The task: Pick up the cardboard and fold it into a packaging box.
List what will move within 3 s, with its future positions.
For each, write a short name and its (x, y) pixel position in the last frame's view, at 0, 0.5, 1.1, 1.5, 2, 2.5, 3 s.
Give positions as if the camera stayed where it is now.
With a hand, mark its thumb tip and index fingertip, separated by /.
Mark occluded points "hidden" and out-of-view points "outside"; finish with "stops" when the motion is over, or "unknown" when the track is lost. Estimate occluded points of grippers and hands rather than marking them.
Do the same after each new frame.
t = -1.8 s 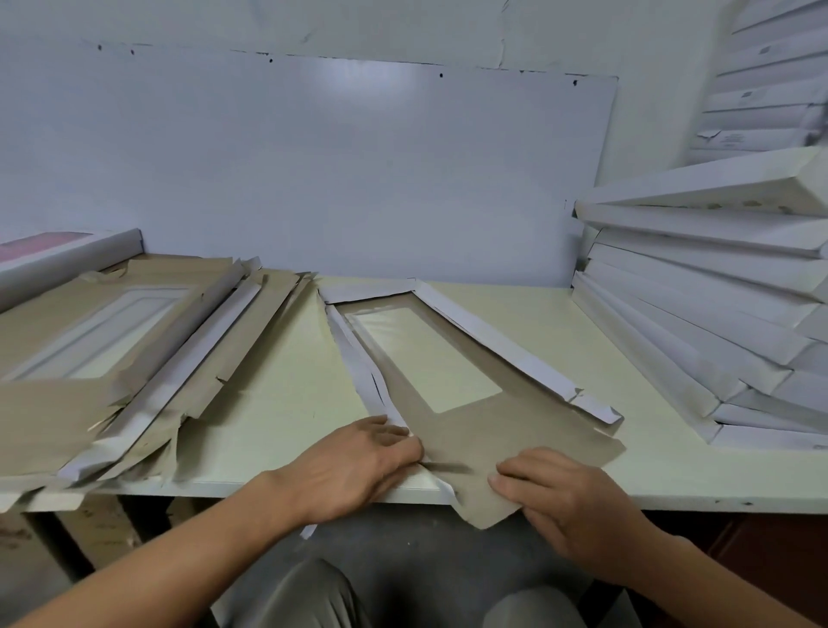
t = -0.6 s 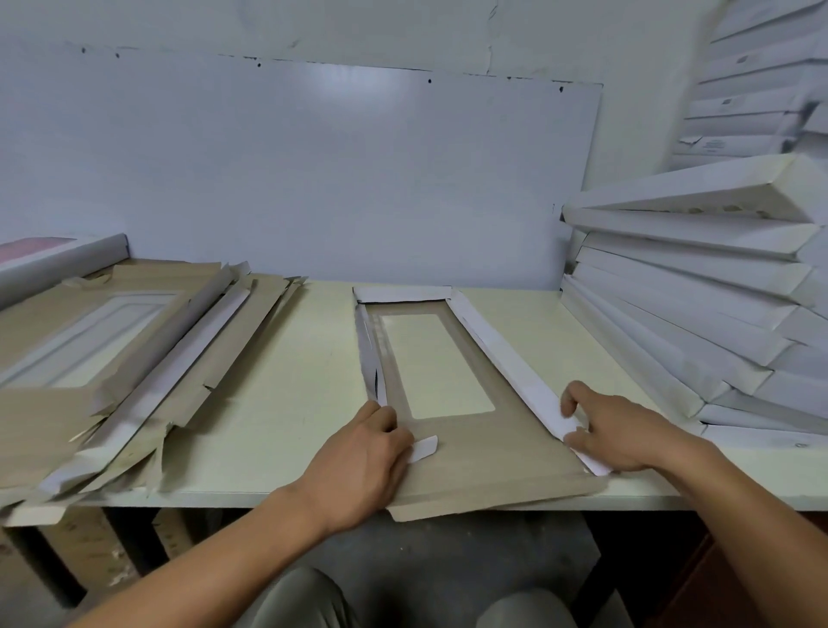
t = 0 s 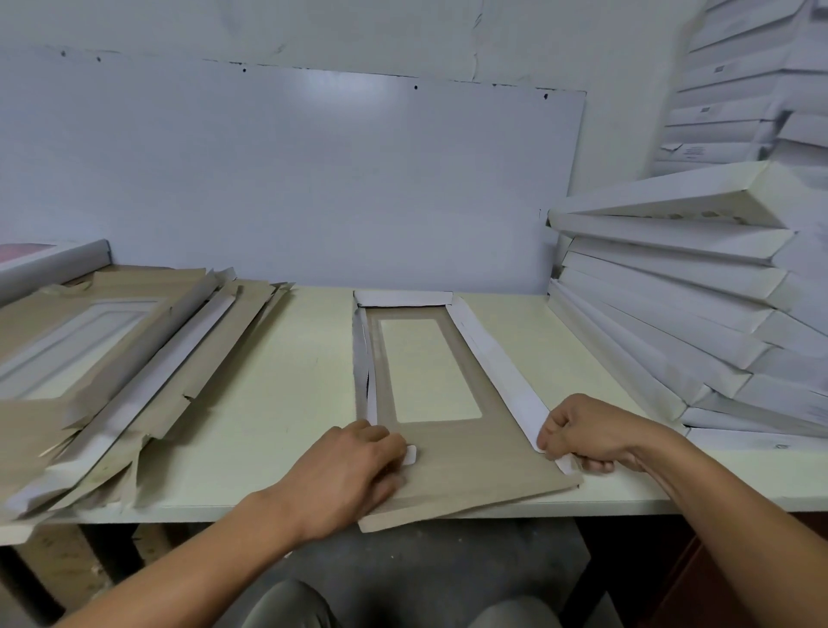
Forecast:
left hand: (405, 468)/(387, 464) (419, 549)/(413, 452) (401, 462)/(392, 467) (401, 440)/(389, 458) (395, 421)/(393, 439) (398, 426)/(396, 436) (411, 463)/(395, 479)
right hand: (555, 455)/(558, 457) (512, 441)/(531, 460) (532, 459)/(532, 458) (532, 448)/(554, 465) (532, 430)/(567, 446) (491, 469)/(501, 473) (494, 469)/(485, 464)

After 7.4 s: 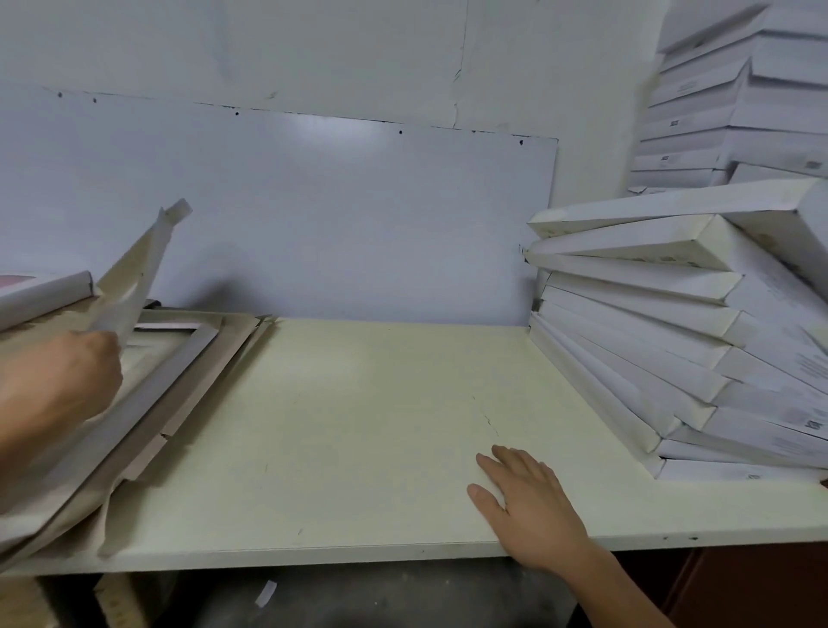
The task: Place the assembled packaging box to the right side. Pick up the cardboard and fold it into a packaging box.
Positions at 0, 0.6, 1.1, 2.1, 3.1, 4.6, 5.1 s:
brown windowed cardboard box blank: (114, 311) (263, 354) (374, 409) (412, 427) (417, 434) (411, 405) (398, 413)
left hand: (105, 359)/(97, 365) (224, 448)/(243, 430) (276, 528)/(293, 519) (384, 539)/(394, 475) (332, 464)/(335, 454) (352, 599)/(359, 591) (296, 512)/(312, 525)
right hand: (477, 481)/(477, 449) (477, 479)/(490, 425) (476, 490)/(468, 457) (404, 495)/(401, 450) (448, 451)/(438, 448) (348, 449)/(340, 457) (524, 429)/(486, 419)

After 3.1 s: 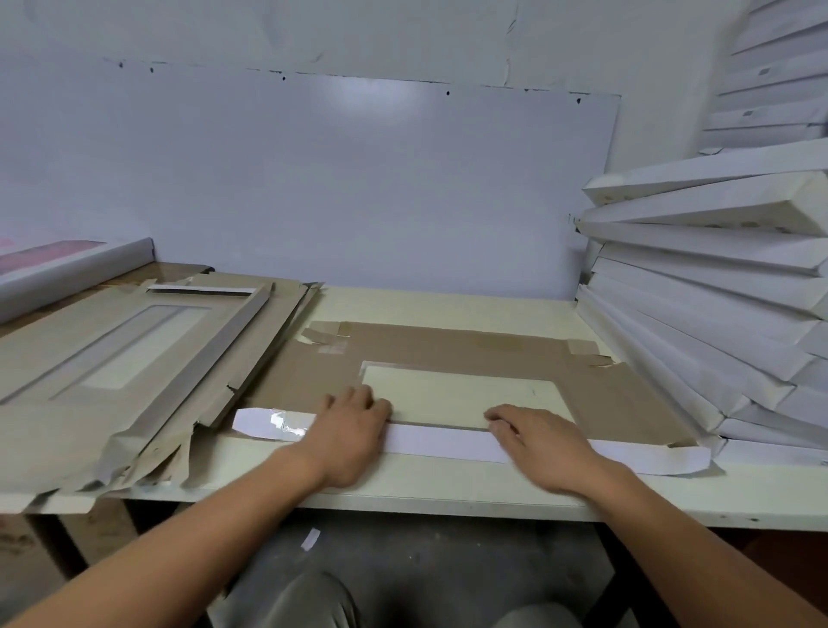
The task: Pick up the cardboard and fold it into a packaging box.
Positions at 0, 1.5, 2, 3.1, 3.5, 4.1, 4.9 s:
brown windowed cardboard box blank: (463, 399) (460, 370) (445, 378) (435, 378) (435, 382) (440, 386) (463, 388)
left hand: (381, 422)/(383, 414) (404, 543)/(409, 537) (352, 461)/(366, 475) (364, 445)/(370, 408) (337, 401)/(333, 411) (369, 404)/(366, 379) (315, 380)/(312, 361)
right hand: (494, 416)/(483, 414) (397, 409)/(389, 416) (572, 401)/(532, 389) (504, 450)/(495, 407) (518, 424)/(527, 445) (467, 417)/(464, 388) (587, 461)/(614, 459)

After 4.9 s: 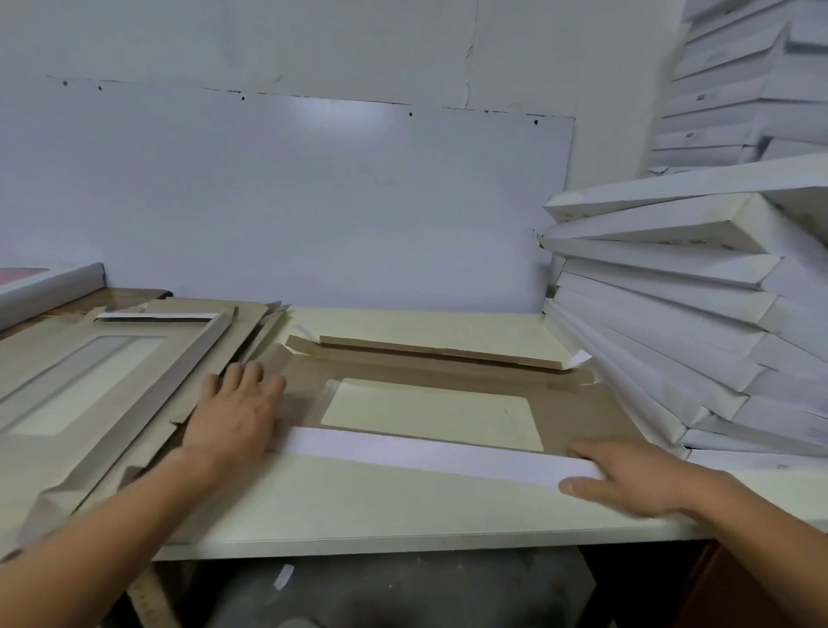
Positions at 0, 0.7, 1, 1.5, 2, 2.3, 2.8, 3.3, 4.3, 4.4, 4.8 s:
brown windowed cardboard box blank: (433, 413) (432, 397) (427, 395) (429, 396) (430, 401) (426, 398) (425, 398) (418, 418) (460, 403) (460, 400) (454, 396)
left hand: (278, 412)/(275, 392) (411, 560)/(414, 564) (392, 539)/(376, 525) (395, 527)/(368, 535) (383, 520)/(358, 508) (359, 455)/(378, 445) (388, 483)/(369, 468) (340, 514)/(360, 520) (457, 625)/(472, 584) (430, 582)/(439, 562) (405, 471)/(390, 474)
right hand: (560, 482)/(586, 477) (357, 457)/(354, 466) (416, 444)/(414, 480) (454, 582)/(452, 514) (472, 513)/(478, 520) (477, 475)/(449, 479) (429, 510)/(459, 448) (576, 413)/(517, 404) (378, 394)/(367, 411) (387, 395)/(385, 424) (468, 474)/(455, 479)

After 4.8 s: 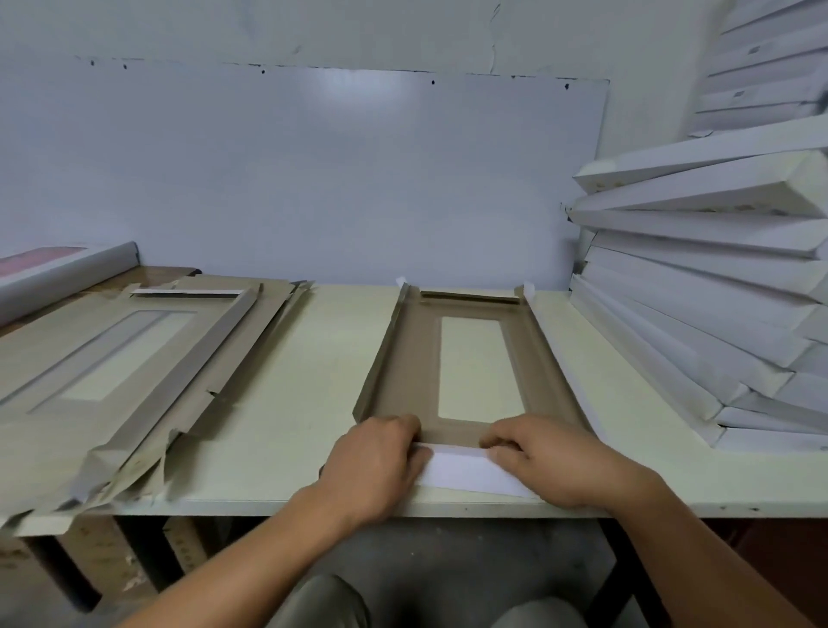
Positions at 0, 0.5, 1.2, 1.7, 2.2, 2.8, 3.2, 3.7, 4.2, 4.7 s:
left hand: (428, 440)/(412, 443) (450, 500)/(453, 449) (391, 480)/(414, 452) (442, 505)/(392, 453) (341, 416)/(365, 398) (358, 482)/(375, 474) (391, 441)/(369, 457) (398, 446)/(386, 452) (401, 444)/(390, 446) (393, 449)/(391, 449)
right hand: (491, 444)/(477, 450) (522, 509)/(511, 467) (520, 454)/(501, 457) (507, 481)/(521, 424) (449, 448)/(465, 460) (427, 574)/(401, 514) (600, 406)/(606, 429) (568, 442)/(566, 426) (567, 478)/(552, 489) (585, 516)/(574, 510)

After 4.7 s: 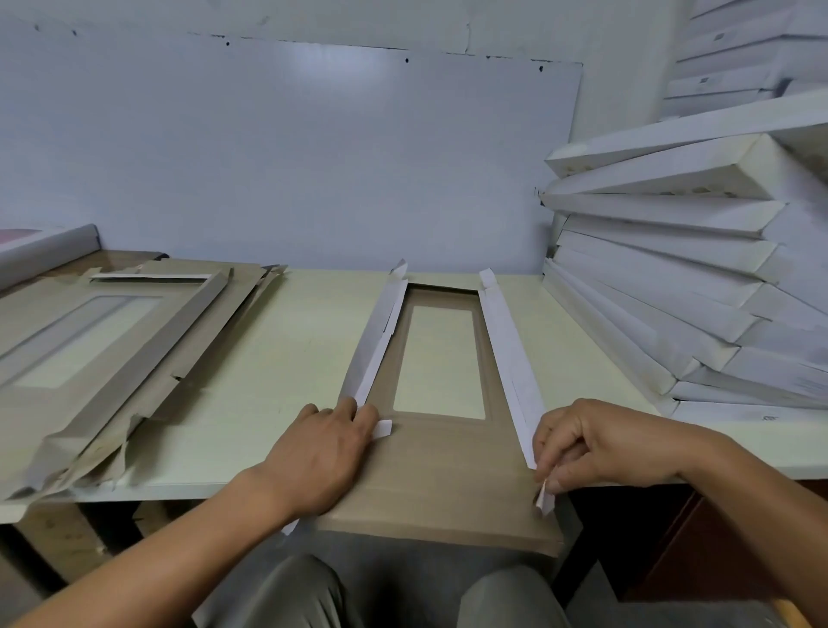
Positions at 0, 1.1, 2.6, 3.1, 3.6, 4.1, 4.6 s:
brown windowed cardboard box blank: (441, 363) (439, 361) (439, 359) (411, 370) (396, 384) (403, 358) (412, 353)
left hand: (362, 429)/(361, 429) (337, 468)/(381, 444) (397, 403)/(379, 419) (345, 465)/(360, 460) (229, 374)/(262, 387) (415, 480)/(453, 438) (376, 438)/(380, 439)
right hand: (545, 486)/(535, 480) (565, 484)/(519, 462) (497, 432)/(510, 450) (475, 493)/(453, 444) (503, 424)/(519, 417) (384, 396)/(385, 402) (414, 423)/(429, 431)

